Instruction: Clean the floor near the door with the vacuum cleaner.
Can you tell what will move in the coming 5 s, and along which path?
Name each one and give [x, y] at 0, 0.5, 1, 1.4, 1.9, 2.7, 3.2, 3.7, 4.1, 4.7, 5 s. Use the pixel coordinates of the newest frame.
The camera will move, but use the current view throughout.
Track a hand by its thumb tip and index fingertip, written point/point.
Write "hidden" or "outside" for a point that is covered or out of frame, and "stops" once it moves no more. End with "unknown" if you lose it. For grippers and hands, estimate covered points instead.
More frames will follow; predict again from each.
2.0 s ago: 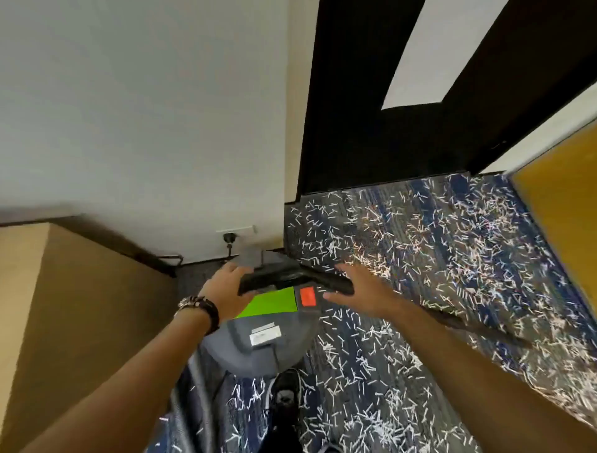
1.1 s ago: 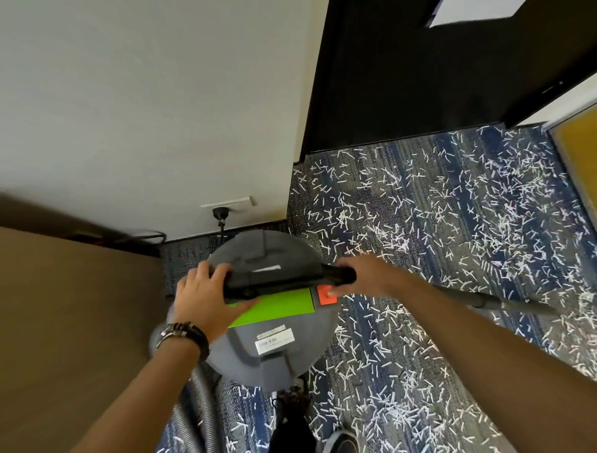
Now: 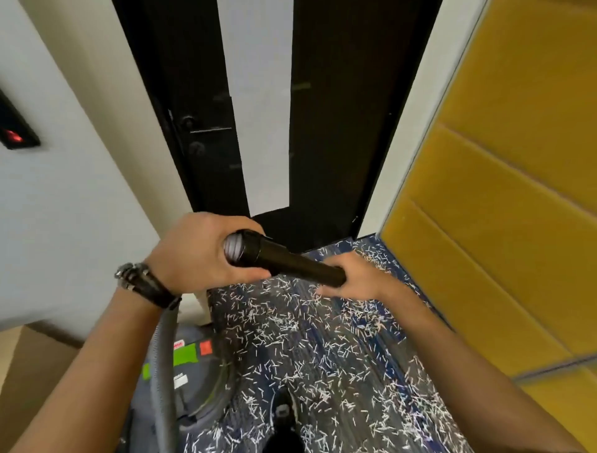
vacuum hose with black wand: [285, 262] [337, 202] [352, 206] [368, 186] [374, 184] [361, 190] [365, 183] [360, 186] [358, 186] [351, 178] [365, 177]
left hand: [272, 275]/[265, 242] [333, 202]/[330, 179] [353, 197]/[354, 184] [369, 182]/[367, 165] [376, 182]/[375, 164] [368, 182]/[355, 172] [374, 170]/[358, 166] [365, 175]/[355, 165] [367, 169]/[356, 165] [361, 162]/[350, 154] [379, 157]/[366, 153]
right hand: [319, 294]/[325, 285] [352, 230]/[351, 221] [361, 227]/[358, 223] [374, 205]/[376, 197] [379, 203]/[380, 194] [367, 209]/[370, 208] [364, 204]/[370, 201] [361, 209]/[364, 202] [359, 210]/[360, 204] [348, 200]/[349, 198] [361, 201]/[361, 198]

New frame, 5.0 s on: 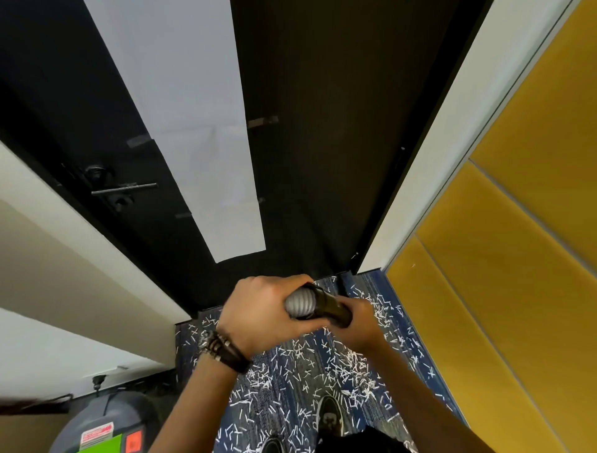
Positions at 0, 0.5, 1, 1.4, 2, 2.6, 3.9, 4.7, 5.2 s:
vacuum hose with black wand: [324, 305] [327, 296] [344, 295] [280, 326] [206, 382] [202, 383] [154, 443] outside outside
left hand: [329, 319]/[316, 289] [336, 305]/[324, 264] [356, 302]/[341, 271] [282, 344]/[269, 301] [177, 424]/[168, 386] [162, 428]/[156, 387] outside outside outside
right hand: [323, 321]/[325, 312] [322, 313]/[324, 309] [345, 317]/[347, 311] [286, 342]/[291, 334] [238, 386]/[238, 373] [234, 386]/[237, 374] [198, 437]/[201, 421] outside outside

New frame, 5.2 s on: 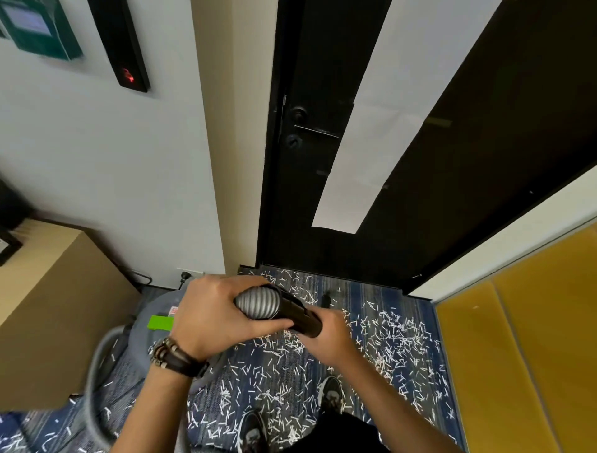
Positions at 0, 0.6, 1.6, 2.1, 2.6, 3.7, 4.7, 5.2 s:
vacuum hose with black wand: [291, 310] [295, 312] [303, 281] [264, 297] [191, 332] [126, 329] [154, 330] [159, 325]
left hand: [291, 318]/[274, 289] [297, 325]/[282, 289] [316, 278]/[292, 252] [268, 306]/[246, 275] [161, 362]/[157, 314] [60, 368]/[63, 308] [108, 354]/[111, 304] [106, 352]/[110, 297]
right hand: [292, 331]/[294, 322] [299, 337]/[300, 329] [308, 303]/[309, 298] [277, 316]/[279, 311] [212, 343]/[207, 338] [153, 349]/[158, 343] [171, 343]/[177, 337] [170, 341]/[182, 337]

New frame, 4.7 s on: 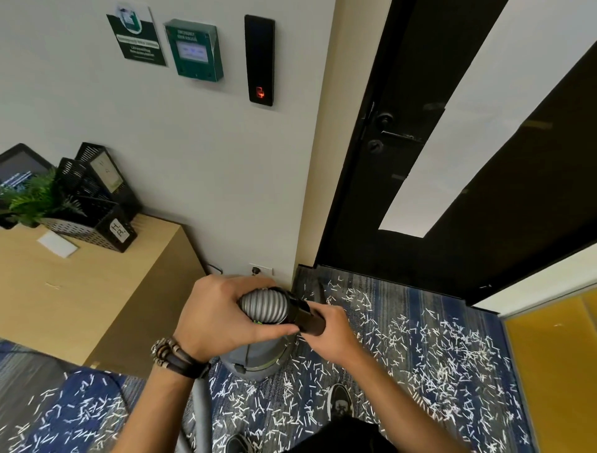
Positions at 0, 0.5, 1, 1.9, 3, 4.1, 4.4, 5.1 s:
vacuum hose with black wand: [297, 313] [307, 309] [325, 308] [336, 314] [335, 330] [237, 353] [271, 315] [365, 298]
left hand: [296, 327]/[280, 287] [307, 324]/[290, 280] [327, 320]/[311, 281] [339, 328]/[327, 287] [337, 343]/[324, 307] [209, 388]/[205, 328] [220, 346]/[224, 281] [359, 303]/[344, 252]
right hand: [296, 327]/[298, 322] [299, 325]/[306, 323] [322, 324]/[322, 320] [338, 331]/[337, 327] [344, 346]/[340, 340] [247, 369]/[250, 359] [275, 337]/[277, 339] [337, 326]/[345, 329]

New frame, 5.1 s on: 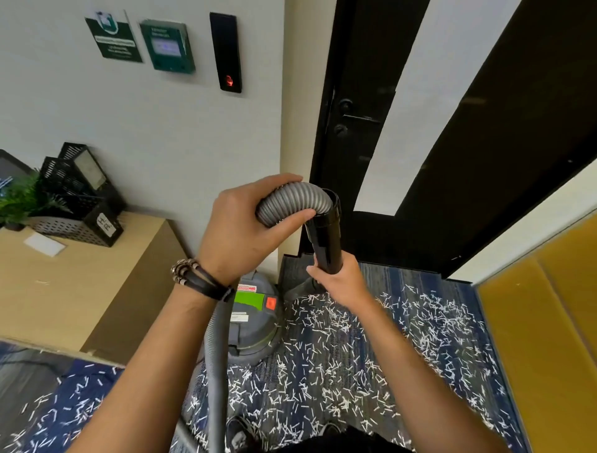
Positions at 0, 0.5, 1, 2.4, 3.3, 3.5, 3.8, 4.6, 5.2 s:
vacuum hose with black wand: [325, 229] [361, 253] [366, 255] [381, 251] [406, 258] [408, 251] [394, 259] [336, 314] [330, 313]
left hand: [310, 210]/[298, 180] [361, 241]/[348, 210] [367, 250]/[353, 217] [375, 234]/[362, 198] [405, 239]/[394, 205] [409, 234]/[396, 198] [400, 247]/[387, 214] [376, 314]/[338, 295] [359, 329]/[340, 299]
right hand: [309, 267]/[316, 269] [338, 290]/[346, 292] [344, 284]/[352, 287] [356, 286]/[364, 287] [373, 298]/[384, 300] [377, 290]/[386, 293] [367, 291]/[376, 292] [332, 338]/[330, 328] [319, 333]/[321, 328]

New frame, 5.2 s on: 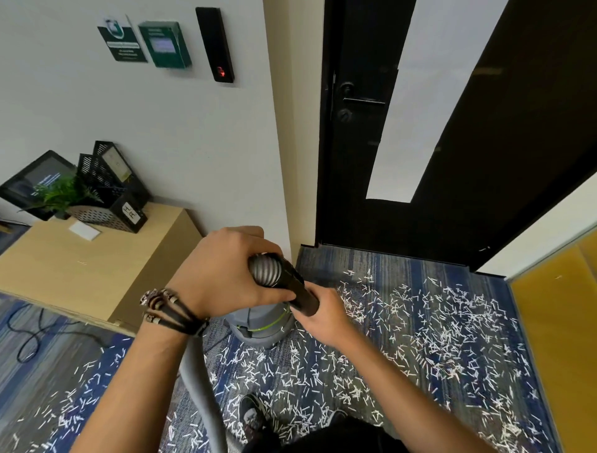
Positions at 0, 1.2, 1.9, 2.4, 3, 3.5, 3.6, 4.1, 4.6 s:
vacuum hose with black wand: [291, 284] [346, 307] [350, 302] [315, 295] [264, 331] [300, 318] [301, 311] [294, 309] [242, 330]
left hand: [295, 291]/[286, 266] [357, 321]/[347, 292] [365, 311]/[353, 279] [321, 305]/[318, 276] [255, 349]/[254, 316] [298, 332]/[290, 297] [300, 320]/[293, 289] [292, 323]/[288, 289] [225, 349]/[224, 313]
right hand: [293, 307]/[293, 302] [358, 325]/[352, 318] [360, 322]/[358, 318] [334, 316]/[332, 311] [296, 345]/[288, 340] [324, 335]/[318, 330] [323, 329]/[320, 324] [310, 328]/[307, 323] [269, 343]/[264, 339]

